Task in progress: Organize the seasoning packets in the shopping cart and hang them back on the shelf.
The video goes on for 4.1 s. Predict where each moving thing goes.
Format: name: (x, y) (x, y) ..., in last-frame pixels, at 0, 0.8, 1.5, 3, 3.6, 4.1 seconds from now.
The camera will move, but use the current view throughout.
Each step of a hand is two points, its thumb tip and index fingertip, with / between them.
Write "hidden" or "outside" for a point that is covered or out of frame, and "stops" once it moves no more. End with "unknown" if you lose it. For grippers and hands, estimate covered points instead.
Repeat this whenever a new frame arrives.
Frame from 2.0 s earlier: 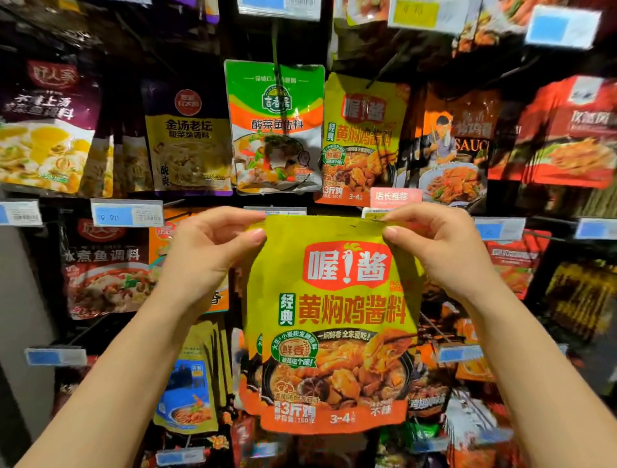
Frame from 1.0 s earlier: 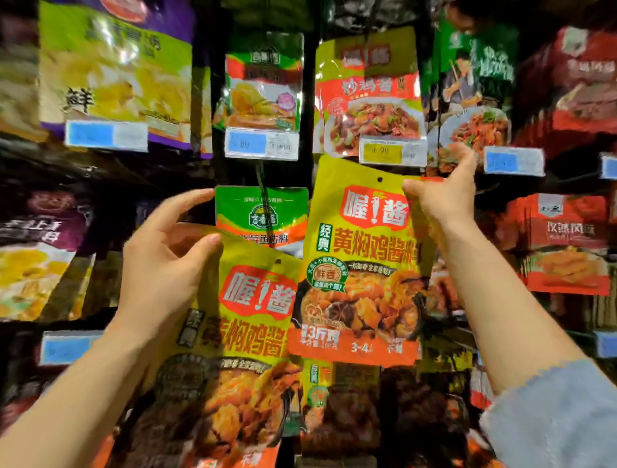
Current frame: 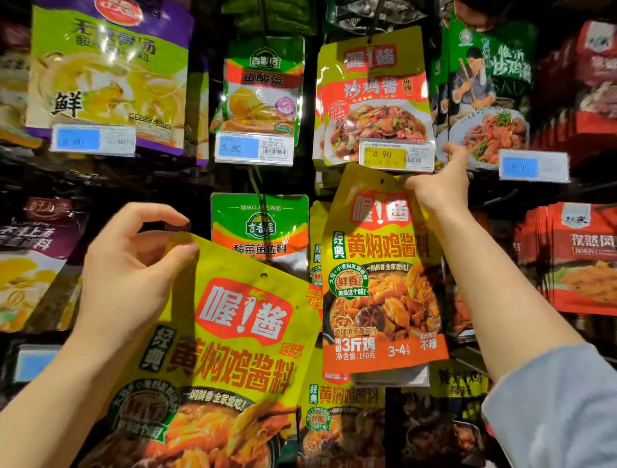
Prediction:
yellow and orange braised chicken sauce packet: (382, 272) (372, 272) hidden hidden (309, 332) hidden
yellow and orange braised chicken sauce packet: (220, 367) (239, 377) (368, 316) (380, 286) (377, 284) (372, 265)
left hand: (199, 242)/(191, 217) (211, 246)/(200, 232) (319, 179)/(314, 161) (319, 186)/(322, 191) (311, 203)/(301, 187) (367, 319)/(317, 259)
right hand: (406, 180)/(444, 146) (410, 186)/(416, 168) (413, 205)/(447, 165) (407, 192)/(425, 184) (405, 191)/(420, 198) (358, 303)/(358, 257)

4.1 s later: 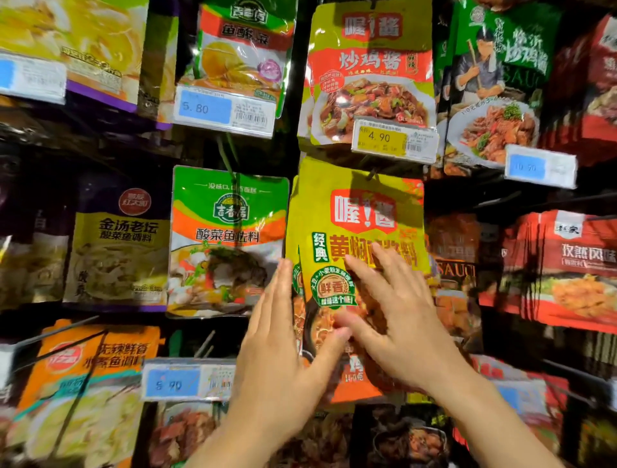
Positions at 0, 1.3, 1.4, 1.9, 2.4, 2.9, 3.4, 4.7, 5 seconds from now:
yellow and orange braised chicken sauce packet: (359, 265) (312, 274) (312, 274) hidden hidden hidden hidden hidden hidden
left hand: (349, 332)/(294, 253) (70, 433)/(93, 397) outside unknown
right hand: (339, 309)/(342, 253) (177, 346)/(187, 294) outside/(21, 396) unknown

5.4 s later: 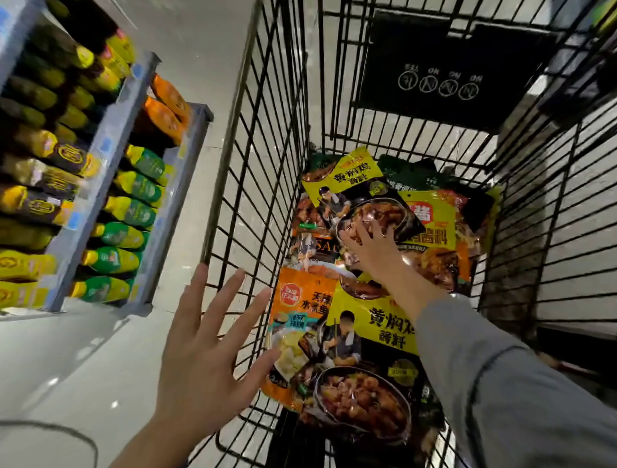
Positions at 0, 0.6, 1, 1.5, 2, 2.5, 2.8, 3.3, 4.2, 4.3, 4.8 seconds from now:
yellow and orange braised chicken sauce packet: (429, 239) (429, 239) (429, 239) (429, 239) (429, 239) (429, 239) (429, 239) (429, 239) (429, 239) (429, 239) (409, 235)
black and yellow braised chicken sauce packet: (364, 205) (381, 323) (360, 332) (355, 346) (363, 362) (361, 358) (354, 356) (334, 365) (311, 378) (312, 380) (319, 386)
left hand: (277, 340)/(263, 285) (279, 346)/(267, 291) (281, 348)/(268, 290) (281, 344)/(268, 288) (281, 343)/(268, 290) (282, 344)/(266, 289) (281, 344)/(266, 289) (281, 352)/(272, 296) (243, 391)/(252, 373) (243, 387)/(251, 369) (236, 378)/(254, 354)
right hand: (353, 260)/(342, 225) (367, 383)/(351, 362) (326, 398)/(344, 367) (366, 374)/(397, 334) (377, 316)/(395, 289) (382, 319)/(407, 290) (387, 328)/(414, 308) (362, 364)/(355, 357) (377, 309)/(377, 296) (395, 253)/(408, 244) (435, 232)/(456, 220)

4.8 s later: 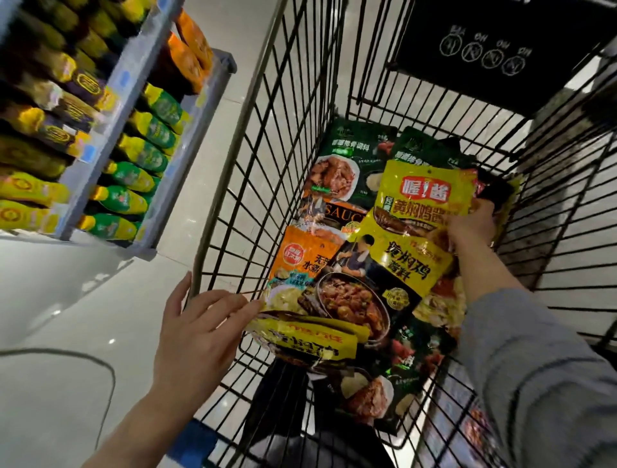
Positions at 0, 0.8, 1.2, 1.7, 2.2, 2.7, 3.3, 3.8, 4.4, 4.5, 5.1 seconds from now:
yellow and orange braised chicken sauce packet: (420, 210) (479, 281) (395, 303) (388, 283) (390, 291) (387, 334) (359, 422) outside hidden hidden hidden
black and yellow braised chicken sauce packet: (308, 343) (300, 362) (305, 358) (311, 343) (311, 345) (300, 376) (288, 395) (297, 444) hidden hidden hidden
black and yellow braised chicken sauce packet: (374, 285) (374, 285) (374, 285) (374, 285) (374, 285) (344, 273) (352, 293) (392, 335) (392, 335) (392, 335) hidden
left hand: (236, 313)/(255, 294) (236, 336)/(256, 316) (239, 332)/(256, 312) (235, 321)/(260, 302) (232, 319)/(257, 302) (241, 335)/(262, 323) (246, 351)/(263, 352) (284, 365)/(304, 382) unknown
right hand: (447, 212)/(470, 203) (516, 281)/(519, 266) (437, 291)/(433, 292) (409, 234)/(411, 214) (422, 239)/(415, 228) (423, 282)/(421, 272) (418, 375)/(411, 364) outside unknown

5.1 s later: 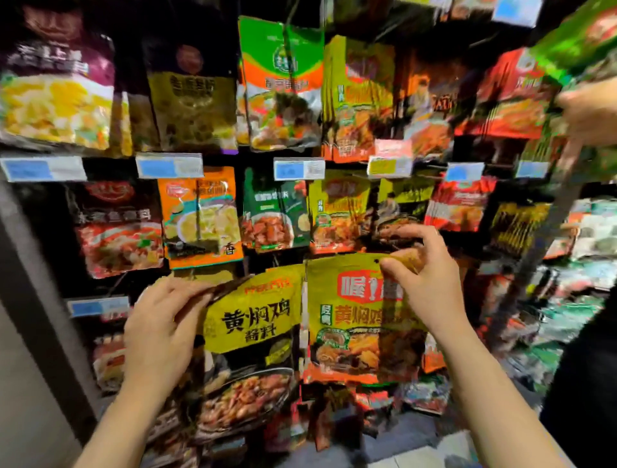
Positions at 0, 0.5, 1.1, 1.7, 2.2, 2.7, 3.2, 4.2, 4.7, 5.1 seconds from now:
yellow and orange braised chicken sauce packet: (364, 318) (352, 248) (361, 222) (357, 224) (344, 212) (340, 204) stops
black and yellow braised chicken sauce packet: (249, 352) (269, 315) (287, 291) (284, 285) (273, 291) (250, 295) (217, 290) (218, 289) (226, 297) (301, 298)
left hand: (205, 297)/(209, 288) (233, 268)/(237, 259) (263, 245)/(267, 236) (256, 241)/(259, 232) (239, 257)/(242, 249) (213, 253)/(217, 244) (171, 235)/(161, 214) (166, 215)/(151, 194) (187, 224)/(174, 213) (285, 234)/(276, 219)
right hand: (381, 259)/(394, 235) (380, 210)/(405, 193) (385, 184)/(409, 165) (385, 194)/(418, 178) (322, 228)/(345, 196) (284, 234)/(271, 244) (255, 228)/(252, 227) (272, 223)/(271, 223) (293, 231)/(290, 226) (353, 250)/(362, 243)

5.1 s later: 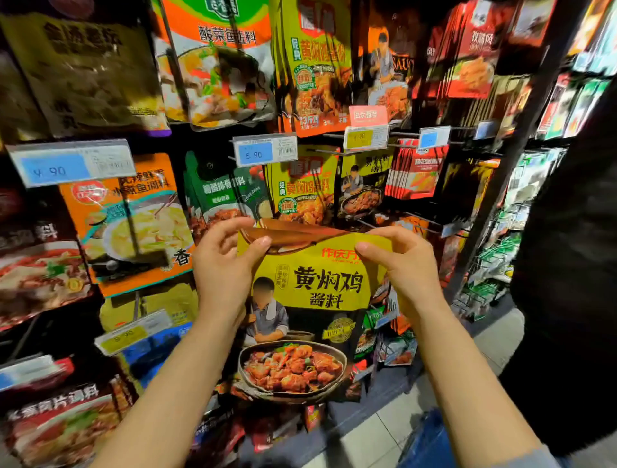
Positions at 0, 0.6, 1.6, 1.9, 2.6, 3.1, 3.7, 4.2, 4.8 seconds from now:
black and yellow braised chicken sauce packet: (307, 314) (358, 250) (402, 220) (407, 211) (409, 198) (411, 196) (409, 207) (410, 197) (408, 198)
left hand: (270, 237)/(257, 220) (346, 190)/(336, 189) (393, 165)/(384, 171) (397, 156)/(390, 154) (397, 143)/(388, 145) (400, 138)/(389, 140) (386, 154)/(382, 156) (395, 147)/(389, 150) (392, 145)/(388, 149)
right hand: (356, 244)/(365, 234) (395, 200)/(401, 191) (424, 170)/(425, 166) (431, 161)/(430, 157) (430, 147)/(436, 138) (433, 148)/(441, 137) (429, 157)/(435, 151) (439, 150)/(447, 146) (440, 155)/(446, 144)

